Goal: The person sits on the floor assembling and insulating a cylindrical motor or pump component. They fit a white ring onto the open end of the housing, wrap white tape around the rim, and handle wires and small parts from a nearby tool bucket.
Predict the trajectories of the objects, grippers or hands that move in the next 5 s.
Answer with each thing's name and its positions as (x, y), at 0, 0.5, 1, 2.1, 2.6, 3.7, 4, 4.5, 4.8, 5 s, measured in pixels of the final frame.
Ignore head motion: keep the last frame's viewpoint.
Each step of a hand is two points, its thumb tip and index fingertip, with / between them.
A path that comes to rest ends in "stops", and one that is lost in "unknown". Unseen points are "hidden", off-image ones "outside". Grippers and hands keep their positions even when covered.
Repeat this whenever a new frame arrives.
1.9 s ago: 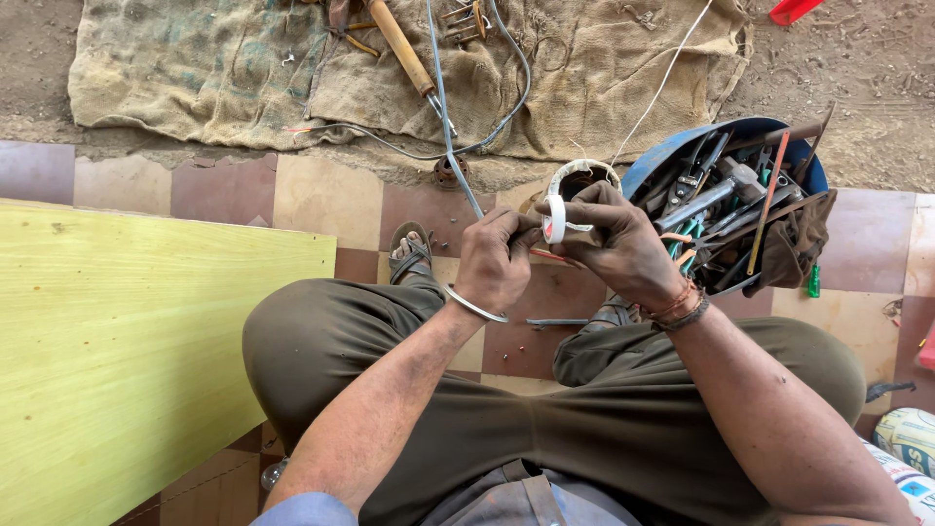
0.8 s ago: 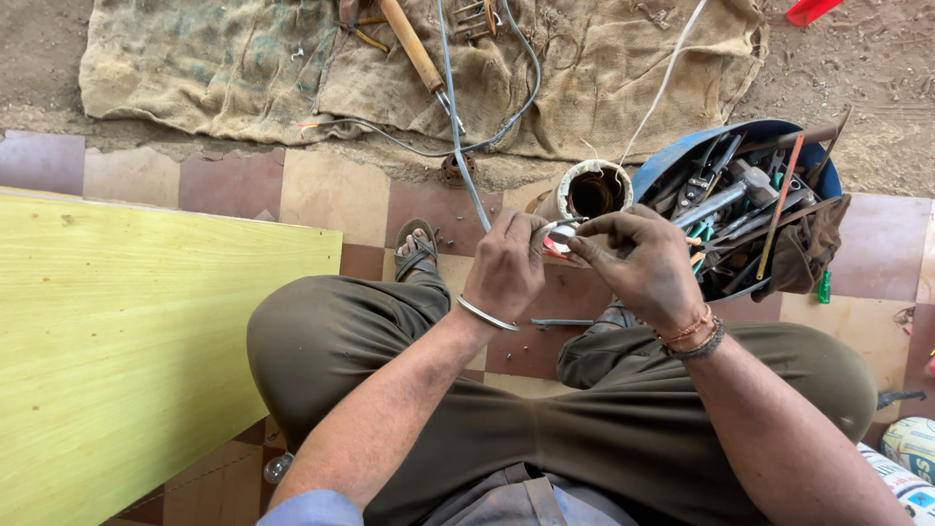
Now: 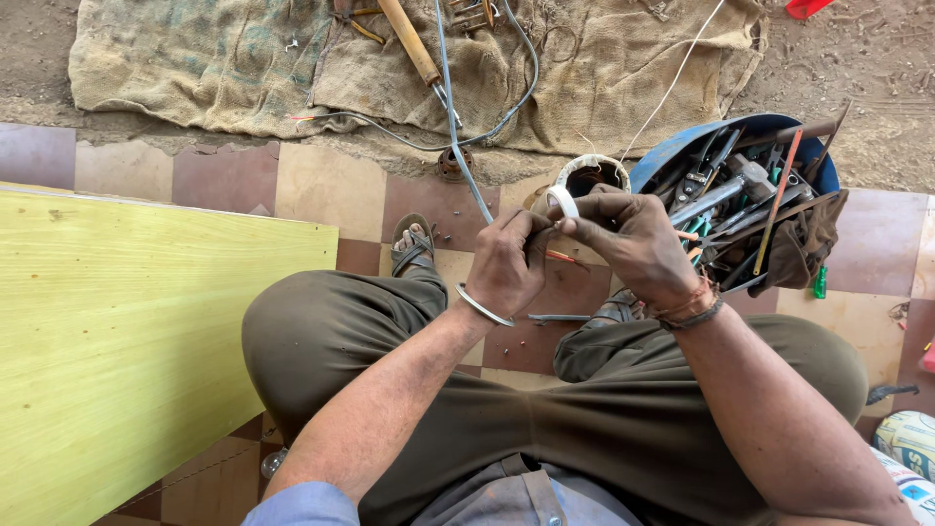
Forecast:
white tape roll: (562, 203) (550, 214) (551, 222) (566, 212) (548, 215) (564, 238) (568, 227) (553, 191) (545, 209) (548, 217)
left hand: (548, 232)/(547, 226) (548, 236)/(554, 223) (538, 236)/(543, 211) (547, 229)/(543, 224) (544, 237)/(547, 222) (543, 225)/(547, 221) (542, 225)/(545, 220) (538, 233)/(547, 216) (541, 233)/(543, 223) (538, 236)/(543, 201)
right hand: (563, 228)/(554, 219) (534, 192)/(542, 211) (556, 192)/(568, 198) (563, 244)/(549, 221) (534, 194)/(543, 204) (561, 262)/(565, 251) (567, 264)/(556, 233) (553, 205)/(544, 197) (542, 197)/(546, 209) (550, 196)/(560, 205)

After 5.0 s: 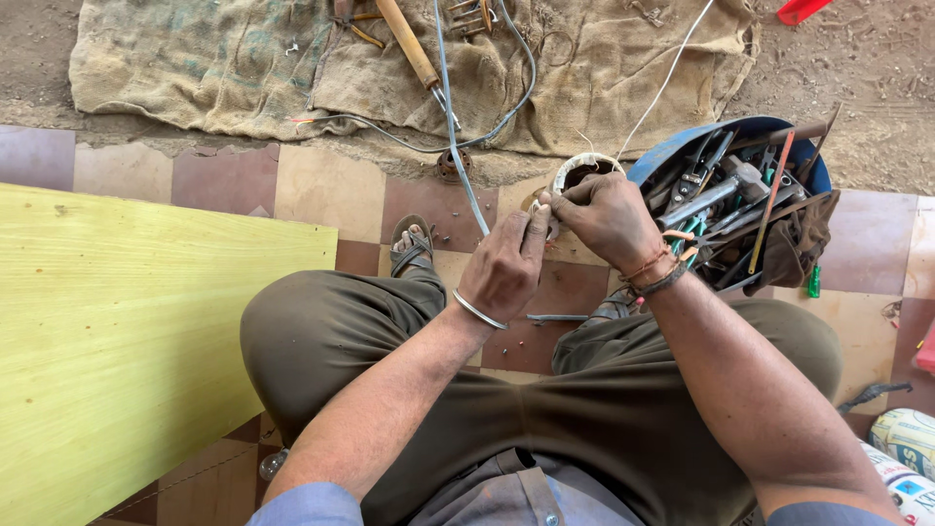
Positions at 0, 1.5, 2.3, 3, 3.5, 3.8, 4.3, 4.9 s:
white tape roll: (544, 218) (545, 208) (556, 235) (556, 200) (547, 220) (551, 228) (562, 237) (553, 194)
left hand: (533, 236)/(539, 201) (538, 237)/(548, 218) (540, 228)/(542, 221) (538, 234)/(541, 222) (536, 240)/(546, 214) (532, 234)/(535, 209) (538, 224)/(537, 223) (532, 229)/(538, 219)
right hand: (545, 197)/(556, 206) (542, 196)/(545, 209) (554, 253)/(562, 239) (559, 216)/(549, 202) (542, 199)/(558, 216) (567, 216)/(578, 209) (565, 245)/(569, 246) (552, 210)/(547, 196)

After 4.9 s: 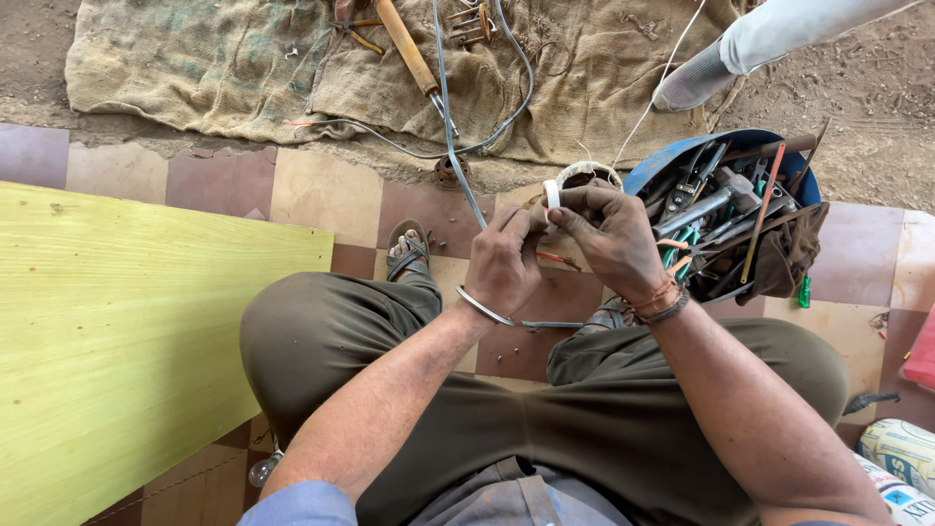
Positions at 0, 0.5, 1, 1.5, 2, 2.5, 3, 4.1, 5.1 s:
white tape roll: (552, 200) (549, 223) (552, 239) (563, 232) (551, 213) (549, 234) (558, 247) (552, 238) (569, 258)
right hand: (552, 216)/(547, 203) (547, 207)/(556, 221) (554, 256)/(561, 237) (564, 265)/(560, 243) (552, 210)/(554, 215) (566, 211)/(571, 211) (552, 279)/(548, 257) (553, 217)/(558, 227) (565, 242)/(558, 241)

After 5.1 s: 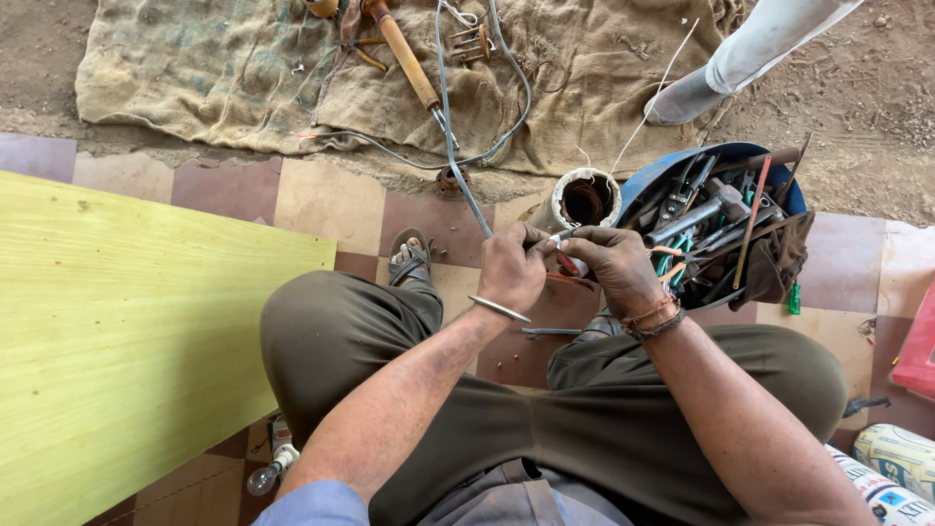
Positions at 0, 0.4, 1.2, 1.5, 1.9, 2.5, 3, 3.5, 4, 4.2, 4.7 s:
white tape roll: (571, 262) (578, 267) (556, 214) (554, 215) (551, 221) (540, 236) (535, 238) (559, 262) (549, 221) (549, 221) (546, 212)
right hand: (567, 246)/(560, 245) (577, 240)/(565, 244) (572, 239)/(567, 238) (567, 235)/(562, 228) (574, 238)/(565, 229) (560, 251)/(560, 248) (554, 244)/(541, 223) (557, 239)/(548, 238) (588, 229)/(567, 239) (571, 244)/(558, 237) (564, 232)/(555, 225)

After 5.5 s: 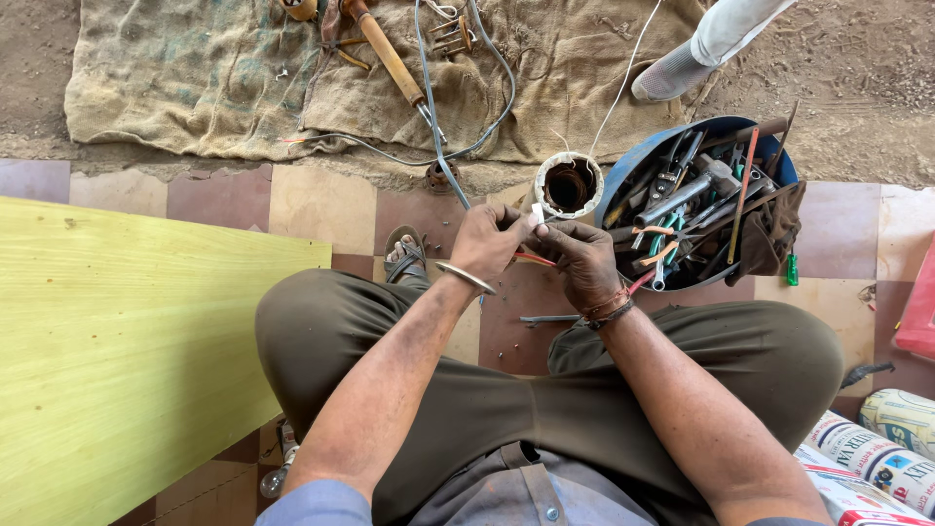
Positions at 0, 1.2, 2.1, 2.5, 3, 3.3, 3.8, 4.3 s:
white tape roll: (535, 218) (553, 244) (546, 217) (544, 214) (539, 196) (534, 192) (529, 201) (527, 201)
left hand: (534, 218)/(531, 230) (532, 223)/(525, 222) (535, 222)/(530, 218) (536, 225)/(529, 222) (532, 220)/(529, 218) (531, 220)/(526, 218) (534, 223)/(531, 216) (525, 227)/(528, 194)
right hand: (546, 230)/(544, 236) (554, 219)/(544, 224) (564, 217)/(550, 217) (566, 214)/(553, 218) (548, 220)/(549, 214) (548, 214)/(547, 203) (547, 202)/(574, 206) (554, 212)/(558, 214)

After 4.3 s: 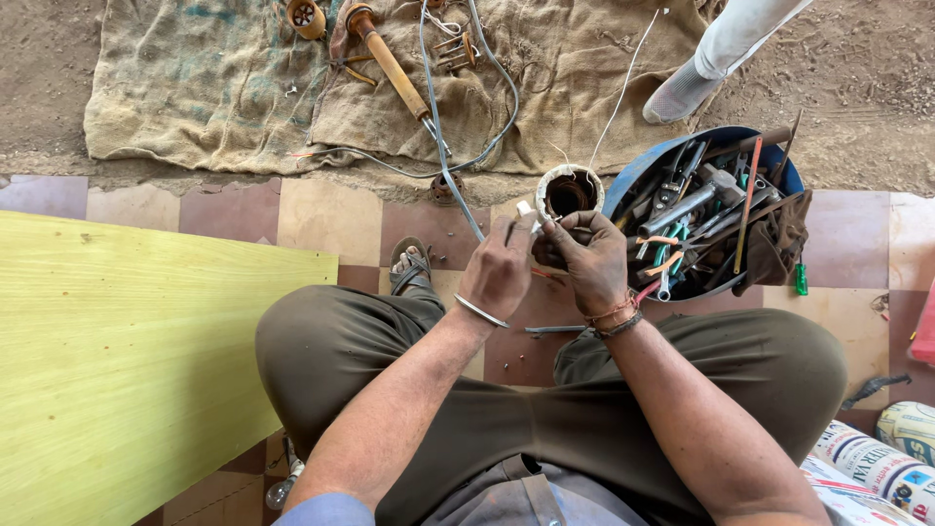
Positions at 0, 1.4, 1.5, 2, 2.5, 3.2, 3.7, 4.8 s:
white tape roll: (527, 215) (546, 253) (548, 254) (556, 262) (561, 245) (533, 210) (523, 216) (528, 229)
left hand: (526, 240)/(528, 207) (527, 238)/(526, 229) (530, 239)/(527, 233) (531, 241)/(529, 236) (535, 244)/(538, 230) (539, 231)/(531, 233) (535, 229)/(525, 228) (532, 247)/(534, 235)
right hand: (554, 225)/(559, 226) (545, 235)/(539, 239) (545, 233)/(538, 238) (550, 236)/(542, 243) (594, 217)/(563, 229) (574, 218)/(547, 235) (552, 225)/(546, 228) (554, 225)/(547, 229)

